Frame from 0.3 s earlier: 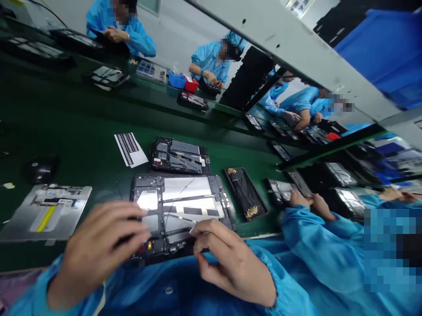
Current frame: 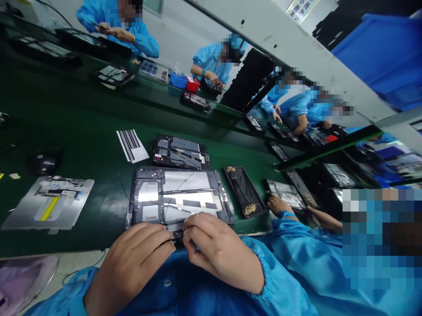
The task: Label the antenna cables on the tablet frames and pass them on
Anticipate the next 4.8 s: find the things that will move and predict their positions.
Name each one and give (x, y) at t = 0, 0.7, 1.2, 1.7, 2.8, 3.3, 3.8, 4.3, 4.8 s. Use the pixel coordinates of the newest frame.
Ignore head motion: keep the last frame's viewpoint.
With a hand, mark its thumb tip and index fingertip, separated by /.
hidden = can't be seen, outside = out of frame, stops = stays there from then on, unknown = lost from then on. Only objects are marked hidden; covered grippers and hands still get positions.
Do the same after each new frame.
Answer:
left hand: (162, 257)/(176, 251) (170, 248)/(179, 242) (167, 246)/(180, 242) (167, 244)/(174, 244) (133, 160)/(134, 151) (132, 149)/(129, 141) (193, 249)/(209, 240) (218, 234)/(219, 229) (218, 230)/(218, 229)
right hand: (187, 238)/(184, 244) (191, 238)/(187, 235) (189, 235)/(186, 238) (186, 251)/(181, 238) (135, 154)/(135, 151) (194, 153)/(193, 159) (228, 226)/(224, 229) (225, 228)/(221, 228) (226, 225)/(225, 228)

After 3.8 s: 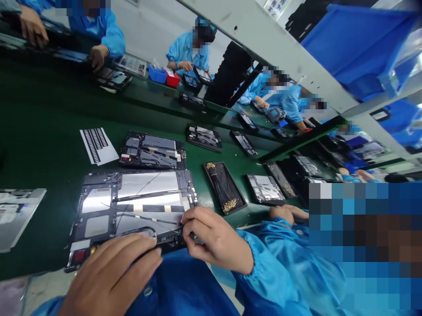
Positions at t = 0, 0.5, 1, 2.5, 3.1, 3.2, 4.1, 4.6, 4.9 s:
black tablet frame with silver panel: (135, 213) (132, 213) (133, 213) (149, 153) (148, 161) stops
black tablet frame with silver panel: (204, 137) (204, 137) (204, 137) (204, 137) (173, 118) (175, 112) (151, 211) stops
left hand: (143, 267)/(164, 254) (173, 247)/(179, 239) (175, 241)/(179, 238) (117, 145)/(116, 136) (111, 154)/(112, 140) (98, 145)/(102, 133) (66, 163)/(74, 158) (97, 166)/(95, 154) (97, 165)/(95, 153)
right hand: (188, 234)/(183, 239) (186, 236)/(182, 237) (188, 233)/(186, 237) (191, 140)/(192, 136) (188, 116)/(189, 119) (191, 111)/(191, 113) (141, 157)/(138, 153) (97, 158)/(97, 155) (98, 160)/(99, 156)

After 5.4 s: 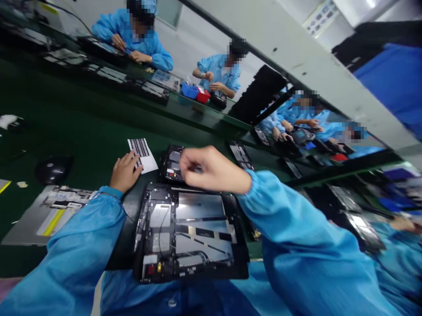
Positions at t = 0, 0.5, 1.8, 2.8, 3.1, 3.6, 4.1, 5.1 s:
black tablet frame with silver panel: (191, 233) (191, 233) (189, 223) (185, 226) (185, 226) (185, 226) (183, 227) (177, 226)
white sheet of black labels: (142, 154) (154, 164) (154, 164) (141, 157) (142, 157) (144, 152) stops
left hand: (142, 165)/(140, 155) (141, 250)/(152, 234) (179, 291)/(191, 281) (142, 170)/(136, 153) (143, 169)/(137, 151) (135, 165)/(133, 156) outside/(228, 305) (238, 285)/(235, 269)
right hand: (185, 173)/(183, 176) (220, 284)/(214, 285) (202, 282)/(195, 279) (141, 162)/(142, 159) (145, 147)/(145, 148) (252, 266)/(252, 263) (251, 269)/(246, 269) (243, 267)/(244, 261)

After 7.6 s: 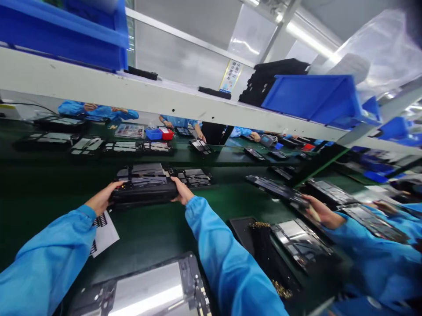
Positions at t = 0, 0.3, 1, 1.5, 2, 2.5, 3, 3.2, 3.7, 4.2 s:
black tablet frame with silver panel: (145, 178) (131, 172) stops
black tablet frame with silver panel: (195, 179) (191, 178) (201, 185) outside outside outside outside outside outside outside
white sheet of black labels: (104, 233) (104, 233) (104, 233) (104, 233) (104, 233) (108, 251) (110, 247) (109, 246) (98, 255) (98, 255)
left hand: (127, 182)/(127, 184) (111, 178)/(108, 176) (27, 298)/(62, 275) outside/(109, 275) (78, 257)/(87, 239) (99, 278)/(111, 251) (104, 272)/(114, 251) (106, 263)/(112, 243) outside outside
right hand: (167, 181)/(167, 185) (196, 172)/(198, 171) (220, 182)/(219, 183) (241, 298)/(227, 280) (185, 242)/(180, 235) (123, 246)/(120, 248) (113, 241)/(117, 243) (136, 238)/(139, 244) outside outside

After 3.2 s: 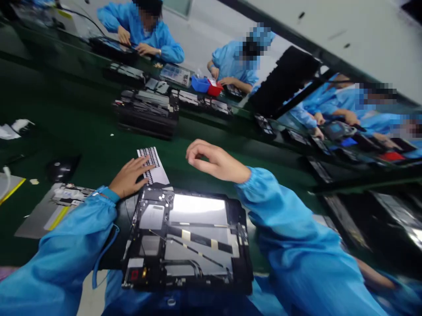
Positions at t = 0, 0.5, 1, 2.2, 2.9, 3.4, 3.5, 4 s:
left hand: (150, 177)/(153, 167) (150, 312)/(163, 307) (151, 309)/(171, 296) (164, 306)/(175, 299) (148, 177)/(151, 169) (146, 167)/(147, 159) (134, 166)/(135, 152) (211, 315)/(228, 307)
right hand: (190, 161)/(191, 167) (211, 307)/(204, 311) (184, 294)/(180, 296) outside/(179, 296) (159, 170)/(159, 172) (189, 153)/(189, 157) (232, 178)/(232, 186) (246, 299)/(239, 297)

